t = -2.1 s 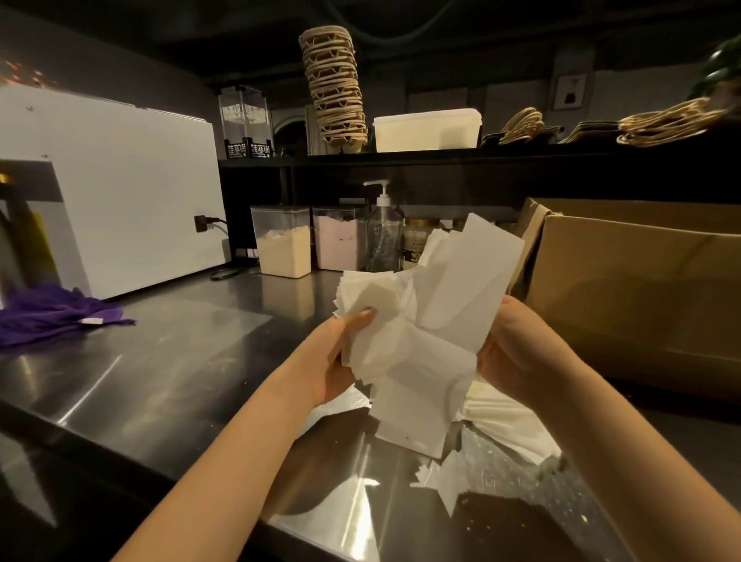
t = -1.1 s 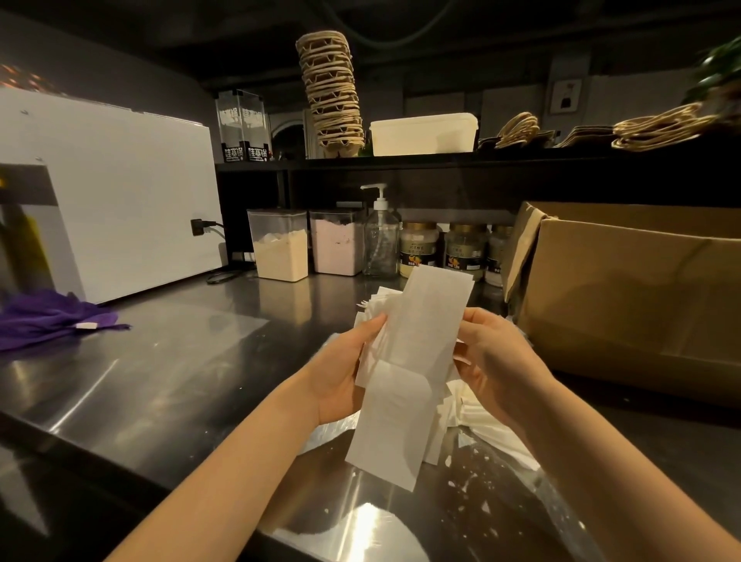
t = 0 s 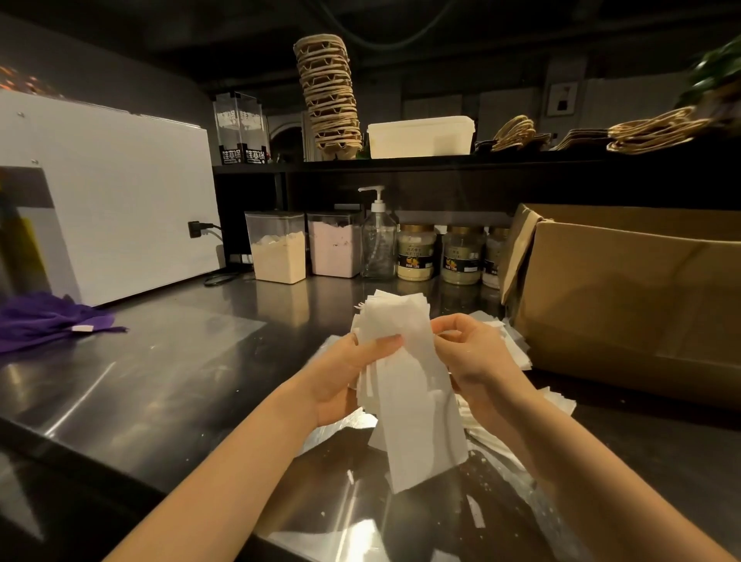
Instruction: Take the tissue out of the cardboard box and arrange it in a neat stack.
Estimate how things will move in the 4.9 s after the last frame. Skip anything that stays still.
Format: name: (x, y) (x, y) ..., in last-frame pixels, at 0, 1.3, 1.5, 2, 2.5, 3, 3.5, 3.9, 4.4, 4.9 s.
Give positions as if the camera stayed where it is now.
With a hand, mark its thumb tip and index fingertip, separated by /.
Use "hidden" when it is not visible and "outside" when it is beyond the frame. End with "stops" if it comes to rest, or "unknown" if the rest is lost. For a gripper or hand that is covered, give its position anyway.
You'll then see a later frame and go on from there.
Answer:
stack of white tissues: (403, 365) (388, 346) (393, 347) (397, 349) (382, 342) (453, 345) (673, 423) (657, 427) (657, 432) (660, 439)
left hand: (401, 339)/(406, 327) (388, 322)/(396, 322) (387, 324)/(404, 319) (395, 321)/(407, 328) (383, 314)/(395, 311) (440, 325)/(436, 308) (649, 428)/(618, 371) (636, 446)/(606, 369) (651, 449)/(617, 381) (654, 470)/(631, 409)
right hand: (409, 332)/(415, 327) (409, 328)/(409, 345) (411, 322)/(411, 350) (417, 316)/(416, 355) (381, 343)/(410, 313) (477, 369)/(471, 350) (732, 440)/(697, 387) (692, 452)/(673, 372) (700, 460)/(669, 378) (697, 469)/(670, 408)

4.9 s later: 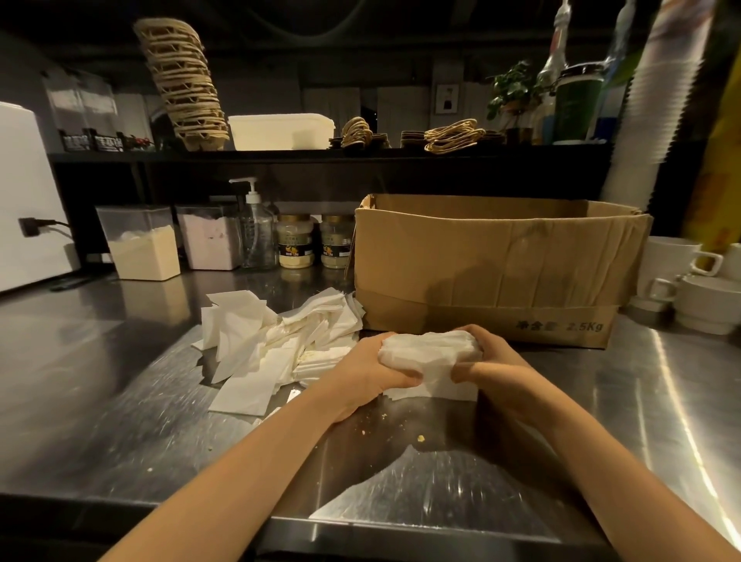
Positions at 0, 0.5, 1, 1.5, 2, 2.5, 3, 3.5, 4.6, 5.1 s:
left hand: (423, 384)/(419, 346) (418, 368)/(409, 325) (417, 376)/(399, 308) (423, 373)/(395, 309) (423, 359)/(408, 347) (428, 365)/(416, 341) (430, 350)/(401, 330) (413, 370)/(403, 335) (418, 378)/(403, 323) (419, 377)/(408, 332)
right hand: (448, 378)/(438, 340) (445, 369)/(442, 320) (446, 379)/(437, 333) (448, 376)/(436, 333) (454, 368)/(448, 332) (451, 366)/(449, 330) (442, 359)/(448, 327) (442, 371)/(438, 328) (439, 371)/(441, 317) (433, 377)/(431, 330)

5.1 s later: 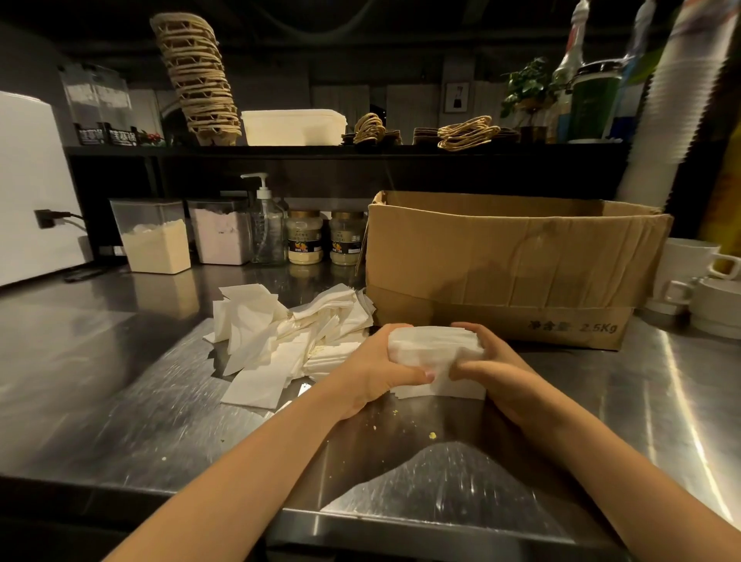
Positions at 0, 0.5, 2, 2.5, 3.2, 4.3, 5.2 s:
stack of white tissues: (437, 359) (433, 360) (321, 182) (298, 61) (288, 87) (302, 138) hidden
left hand: (430, 374)/(420, 330) (429, 371)/(424, 340) (305, 172)/(310, 171) (288, 52)/(291, 71) (281, 78)/(284, 88) (295, 140)/(290, 149) (279, 70)/(287, 74)
right hand: (445, 375)/(443, 328) (442, 374)/(441, 330) (335, 184)/(333, 180) (316, 42)/(315, 55) (299, 72)/(301, 78) (302, 128)/(300, 124) (286, 73)/(285, 79)

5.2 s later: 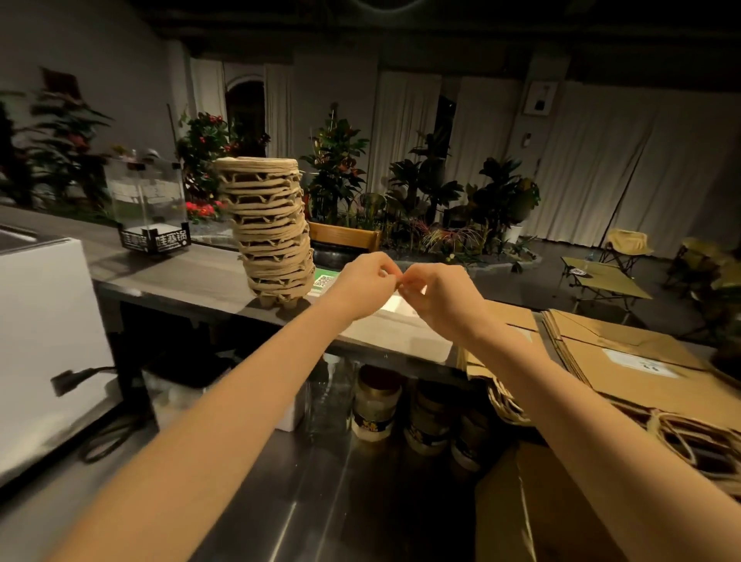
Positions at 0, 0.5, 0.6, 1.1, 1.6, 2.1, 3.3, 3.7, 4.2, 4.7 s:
left hand: (392, 276)/(403, 278) (393, 501)/(412, 506) outside outside outside outside outside outside outside outside
right hand: (403, 287)/(398, 286) outside/(408, 538) outside outside outside outside outside outside outside outside

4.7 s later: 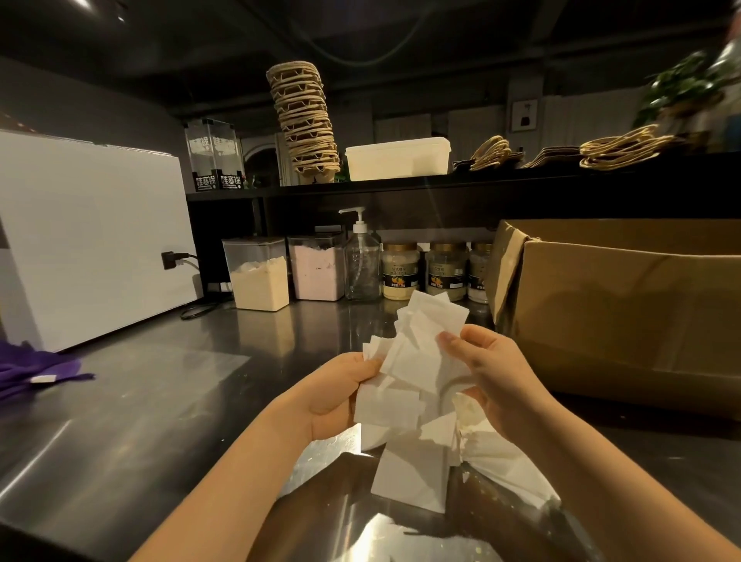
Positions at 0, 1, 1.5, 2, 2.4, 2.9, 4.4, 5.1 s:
bunch of white tissues: (415, 362) (403, 369) (408, 380) (402, 382) (398, 372) (404, 369) (357, 352) (356, 347)
folded white tissue: (412, 473) (412, 473) (412, 473) (412, 473) (412, 473) (412, 473) (386, 441) (394, 371)
left hand: (388, 356)/(407, 359) (383, 337)/(405, 339) (387, 345)/(412, 349) (397, 351)/(409, 348) (399, 342)/(412, 341) (411, 350)/(421, 346) (360, 338)/(361, 323) (360, 335)/(364, 330)
right hand: (436, 334)/(430, 343) (419, 348)/(430, 335) (432, 344)/(431, 351) (415, 343)/(426, 342) (390, 354)/(397, 359) (395, 351)/(399, 345) (397, 429)/(373, 390) (419, 362)/(401, 356)

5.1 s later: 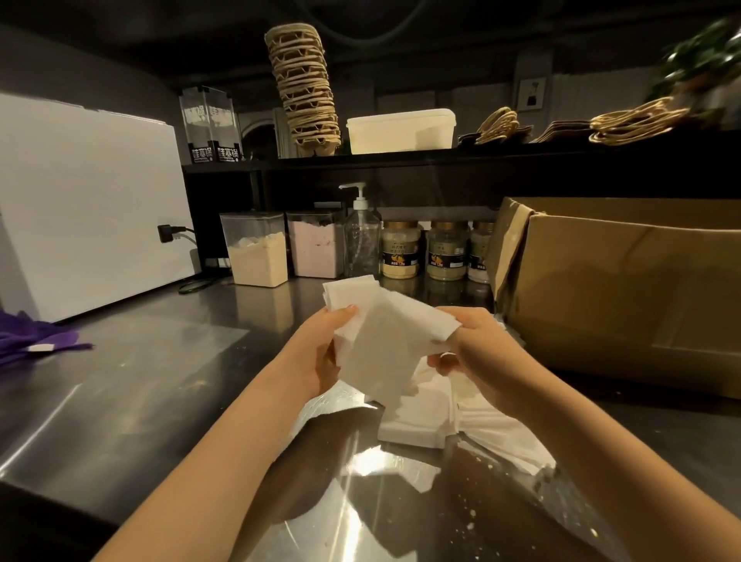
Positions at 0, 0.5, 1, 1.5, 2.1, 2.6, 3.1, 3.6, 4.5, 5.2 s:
bunch of white tissues: (355, 319) (388, 346) (381, 341) (397, 343) (352, 321) (354, 324) (359, 326) (402, 349) (363, 324) (361, 326)
folded white tissue: (394, 342) (406, 347) (411, 331) (404, 348) hidden hidden hidden hidden hidden hidden
folded white tissue: (415, 419) (415, 419) (415, 419) (415, 419) (415, 419) (410, 413) (411, 344) (408, 349) hidden hidden
left hand: (359, 308)/(364, 303) (395, 323)/(411, 325) (388, 321)/(396, 311) (405, 327)/(411, 322) (358, 313)/(356, 306) (361, 316)/(357, 308) (379, 325)/(383, 313) (412, 325)/(415, 331) (368, 313)/(366, 306) (366, 315)/(363, 310)
right hand: (419, 334)/(401, 328) (439, 331)/(420, 325) (415, 321)/(411, 343) (409, 324)/(409, 362) (447, 401)/(413, 373) (416, 404)/(402, 391) (423, 313)/(408, 320) (426, 321)/(421, 324) (419, 367)/(432, 376) (415, 392)/(403, 370)

